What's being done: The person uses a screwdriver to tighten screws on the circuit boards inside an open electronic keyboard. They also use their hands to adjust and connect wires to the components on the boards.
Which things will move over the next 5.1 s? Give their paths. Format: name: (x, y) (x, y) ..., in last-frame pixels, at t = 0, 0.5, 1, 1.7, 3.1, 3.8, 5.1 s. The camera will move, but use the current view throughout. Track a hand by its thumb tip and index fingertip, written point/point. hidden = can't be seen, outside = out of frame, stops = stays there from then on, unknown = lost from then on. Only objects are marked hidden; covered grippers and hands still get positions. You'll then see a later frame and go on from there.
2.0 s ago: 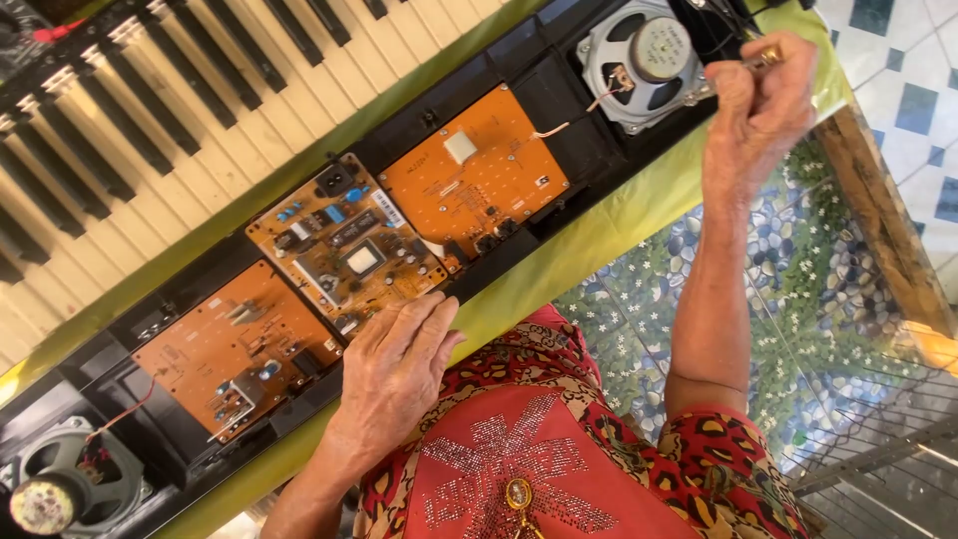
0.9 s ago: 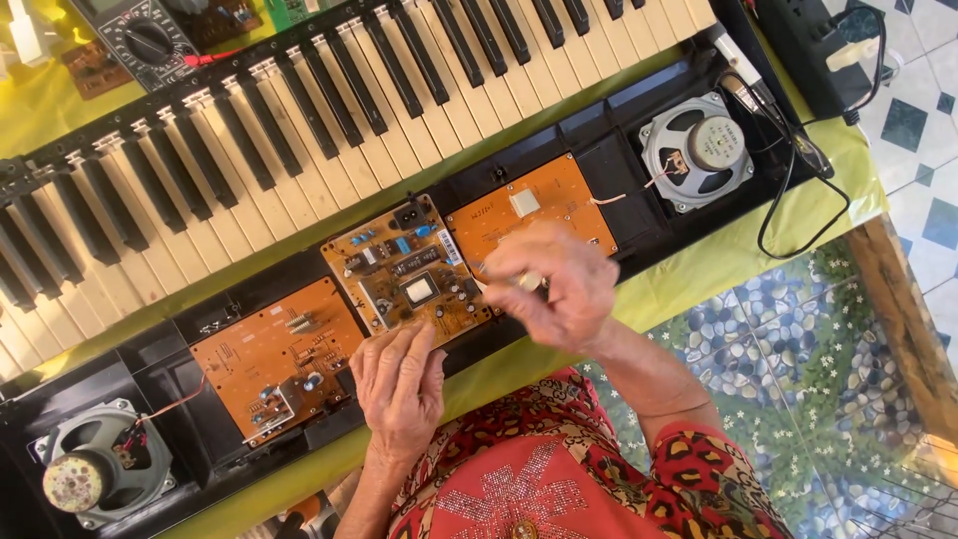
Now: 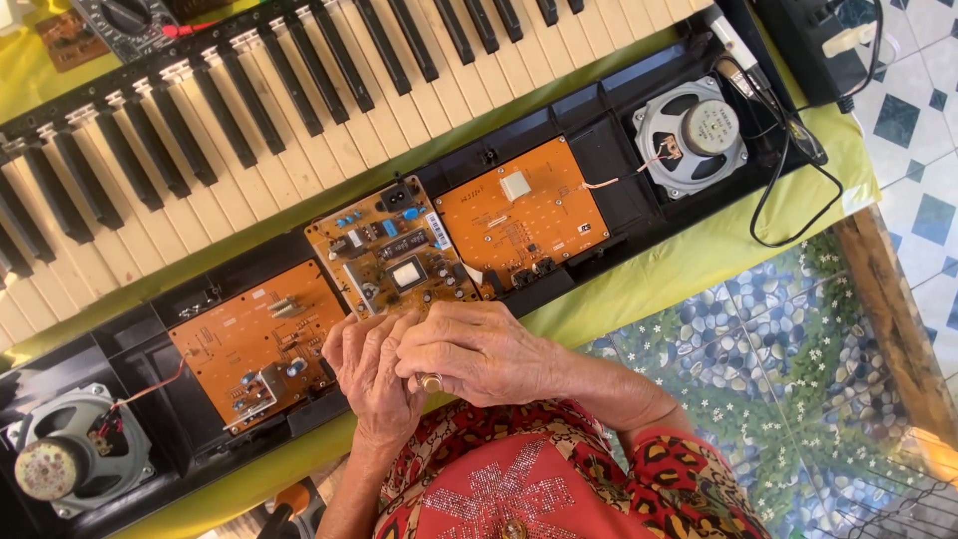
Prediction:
clear-handled screwdriver with brass cap: (428, 380) (442, 372) (495, 292) (519, 242) (392, 187) (409, 131) (430, 107)
left hand: (430, 373)/(415, 313) (435, 357)/(419, 314) (416, 328)/(400, 303) (422, 324)/(406, 302) (297, 213)/(307, 204) (318, 230)/(340, 208) (324, 207)/(331, 214)
right hand: (419, 379)/(401, 365) (432, 368)/(411, 360) (492, 299)/(508, 288) (544, 238)/(548, 227) (388, 191)/(385, 171) (399, 118)/(405, 97) (433, 84)/(437, 73)

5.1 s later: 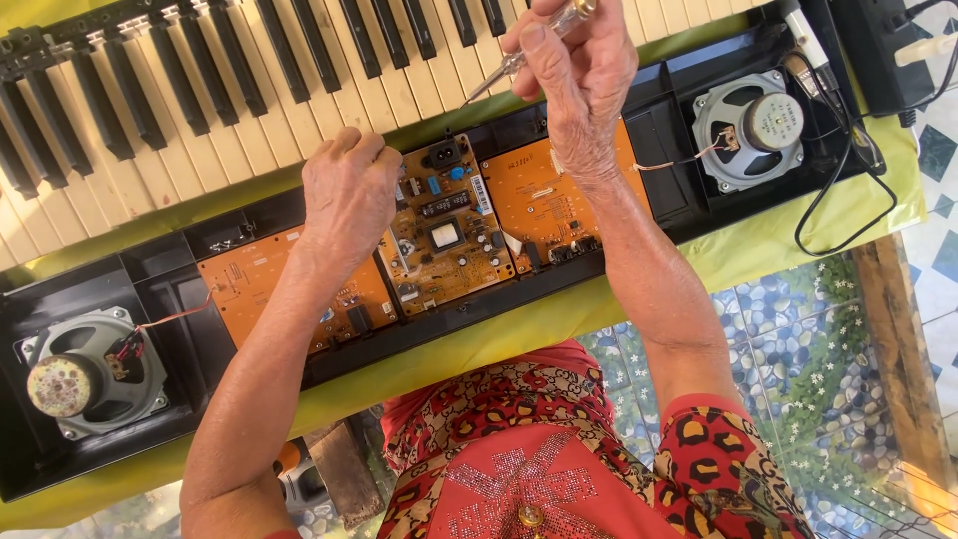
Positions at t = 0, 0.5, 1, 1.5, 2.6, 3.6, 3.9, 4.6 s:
clear-handled screwdriver with brass cap: (527, 52) (529, 55) (519, 64) (526, 59) (533, 57) (530, 60) (524, 61) (508, 73)
left hand: (374, 158)/(380, 167) (483, 219)/(473, 214) (496, 240)/(493, 215) (500, 227)/(491, 214) (503, 242)/(496, 213) (505, 228)/(496, 216) (502, 225)/(496, 216) (333, 191)/(327, 172)
right hand: (537, 26)/(541, 16) (538, 27)/(544, 21) (528, 36)/(530, 21) (525, 38)/(528, 24) (517, 45)/(525, 27) (514, 48)/(523, 29) (512, 48)/(516, 30) (520, 37)/(522, 29)

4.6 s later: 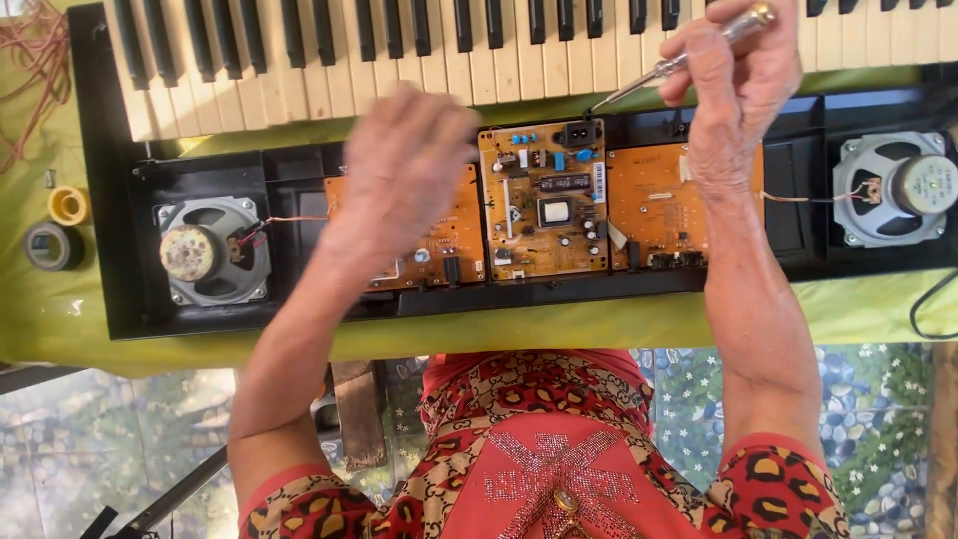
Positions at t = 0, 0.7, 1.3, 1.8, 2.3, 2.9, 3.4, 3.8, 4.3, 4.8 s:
clear-handled screwdriver with brass cap: (681, 60) (539, 129) (596, 107) (588, 101) (599, 98) (593, 94) (581, 103) (544, 186) (489, 259) (452, 230)
left hand: (465, 139)/(468, 119) (348, 166)/(337, 163) (323, 161)/(322, 160) (328, 159)/(333, 169) (317, 167)/(314, 166) (301, 151)/(301, 148) (375, 165)/(388, 165) (445, 233)/(448, 235) (439, 254)/(446, 249) (420, 224)/(407, 190)
right hand: (709, 25)/(713, 18) (527, 126)/(539, 107) (568, 112)/(577, 97) (557, 113)/(577, 96) (568, 110)/(590, 90) (565, 103)/(581, 87) (583, 84)/(588, 77) (531, 192)/(531, 178) (464, 270)/(466, 255) (428, 232)/(427, 223)

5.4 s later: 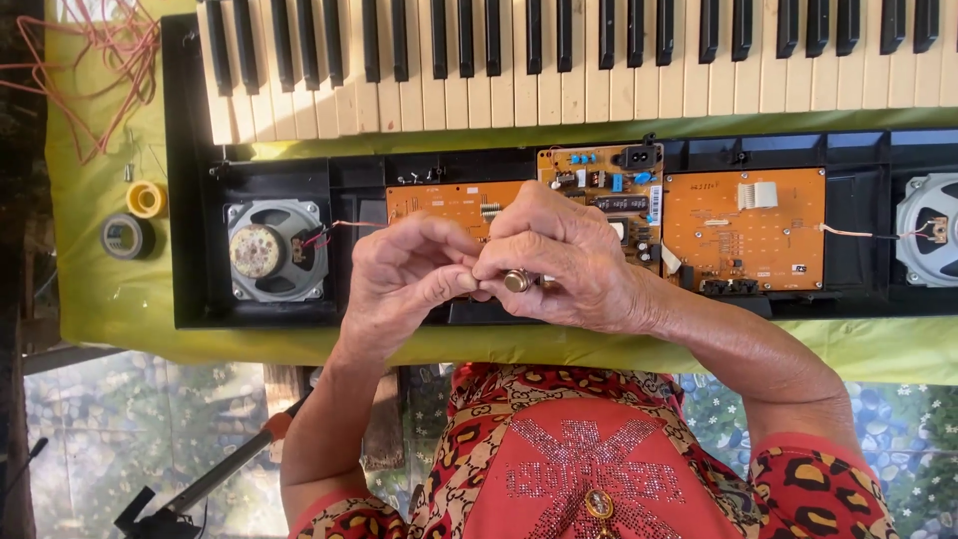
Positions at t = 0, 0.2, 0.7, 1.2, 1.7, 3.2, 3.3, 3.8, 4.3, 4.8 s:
clear-handled screwdriver with brass cap: (516, 280) (515, 282) (522, 286) (525, 249) (515, 240) (580, 207) (577, 208) (571, 215) stops
left hand: (482, 274)/(478, 247) (479, 285)/(483, 275) (484, 276)/(480, 273) (465, 236)/(471, 232) (453, 249)/(461, 252) (458, 254)/(462, 257) (454, 254)/(457, 259) (446, 252)/(445, 254) stops
right hand: (476, 277)/(474, 271) (465, 284)/(467, 278) (476, 268)/(473, 270) (518, 239)/(511, 236) (506, 231)/(516, 233) (501, 230)/(513, 237) (499, 222)/(517, 237) (498, 220)/(515, 236) (510, 213)/(517, 245) (499, 220)/(510, 239)

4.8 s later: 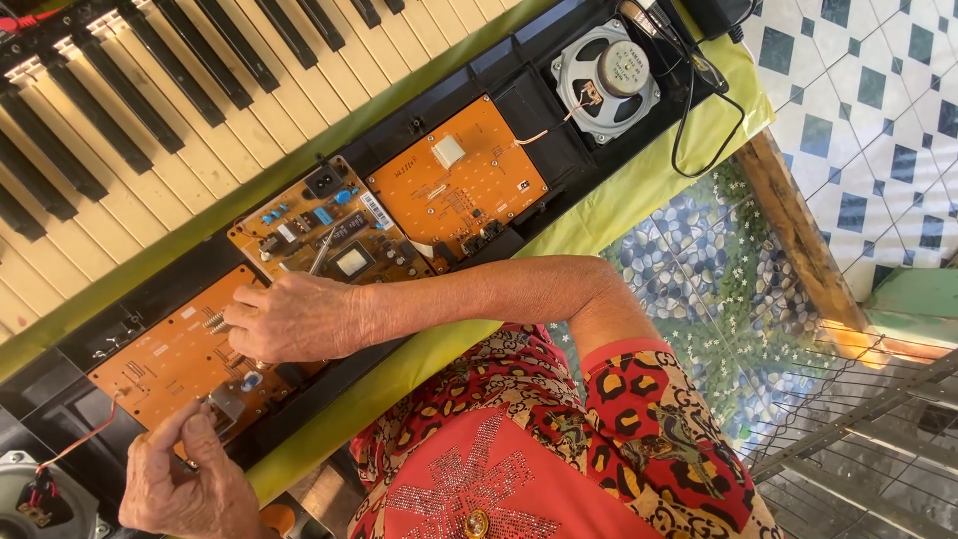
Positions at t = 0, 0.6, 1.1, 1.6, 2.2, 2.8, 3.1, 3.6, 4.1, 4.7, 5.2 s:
clear-handled screwdriver with brass cap: (311, 269) (304, 271) (303, 272) (316, 266) (226, 371) (221, 366) (223, 364) (231, 363) (242, 388) (210, 415) (181, 470)
left hand: (195, 409)/(196, 406) (188, 409)/(191, 410) (193, 410)/(189, 404) (185, 406)/(197, 404) (198, 416)/(199, 406) (194, 414)/(196, 406) (195, 414)/(196, 405) (193, 416)/(195, 407) (195, 412)/(196, 406) (228, 370)/(224, 391) (222, 359)/(232, 398)
right hand: (242, 322)/(266, 331) (228, 324)/(254, 333) (231, 328)/(257, 331) (245, 321)/(268, 330) (209, 410)/(198, 390) (205, 396)/(195, 383) (206, 394)/(198, 382) (212, 394)/(202, 383) (219, 414)/(202, 407) (202, 406)/(177, 392) (197, 393)/(167, 396)

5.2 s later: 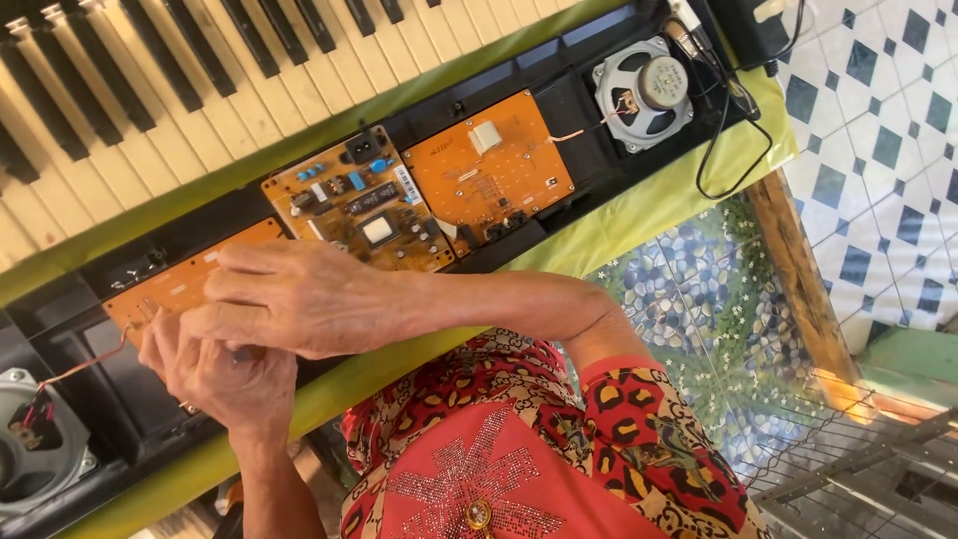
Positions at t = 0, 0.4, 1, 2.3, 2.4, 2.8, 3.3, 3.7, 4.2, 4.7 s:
clear-handled screwdriver with brass cap: (195, 398) (218, 381) (251, 356) hidden hidden (249, 303) (258, 319) (155, 292) (107, 287) (115, 276)
left hand: (245, 300)/(247, 343) (244, 315)/(231, 302) (279, 314)/(239, 307) (267, 316)/(275, 327) (266, 307)/(274, 315) (203, 332)/(188, 312) (163, 337)/(161, 320) (83, 359)/(91, 331) (105, 326)/(104, 301) (122, 313)/(113, 293)
right hand: (219, 327)/(192, 322) (234, 331)/(177, 351) (234, 315)/(233, 336) (241, 355)/(224, 349) (251, 341)/(220, 346) (238, 334)/(224, 314) (272, 305)/(266, 314) (187, 280)/(198, 288) (118, 280)/(109, 283) (141, 274)/(136, 278)

